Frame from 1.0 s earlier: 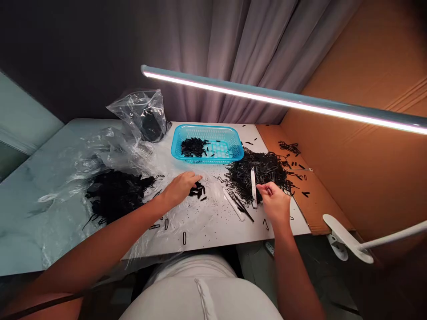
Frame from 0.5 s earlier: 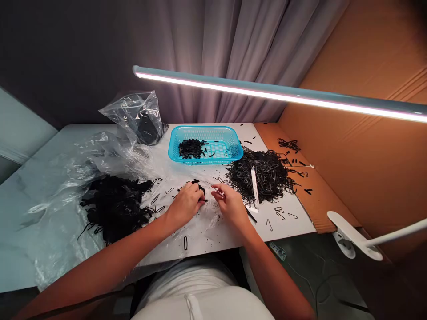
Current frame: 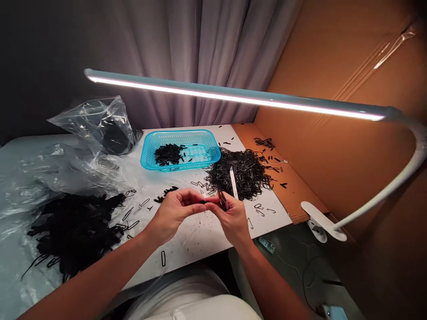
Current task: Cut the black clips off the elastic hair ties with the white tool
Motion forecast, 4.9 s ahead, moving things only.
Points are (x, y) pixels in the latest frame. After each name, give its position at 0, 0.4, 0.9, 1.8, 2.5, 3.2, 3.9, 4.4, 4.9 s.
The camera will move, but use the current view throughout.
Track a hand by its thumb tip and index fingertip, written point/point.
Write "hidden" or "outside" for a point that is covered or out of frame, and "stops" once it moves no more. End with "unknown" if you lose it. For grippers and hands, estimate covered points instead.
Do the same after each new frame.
small metal snips: (222, 200) (222, 201) (219, 197) (216, 194) (216, 195) (222, 202) (213, 210) (206, 246) (219, 200)
small black clip: (204, 203) (212, 195) (213, 193) (209, 189) (211, 191) (212, 197) (213, 199) (189, 186) (195, 199)
left hand: (207, 206)/(205, 201) (213, 195)/(209, 193) (216, 193)/(212, 190) (212, 190)/(206, 187) (215, 193)/(210, 187) (215, 196)/(206, 186) (217, 198)/(209, 195) (196, 187)/(187, 184) (199, 197)/(193, 195)
right hand: (206, 204)/(205, 203) (228, 203)/(218, 198) (223, 202)/(220, 201) (219, 200)/(217, 199) (219, 200)/(217, 197) (223, 204)/(214, 197) (217, 207)/(215, 207) (216, 223)/(212, 221) (225, 203)/(217, 195)

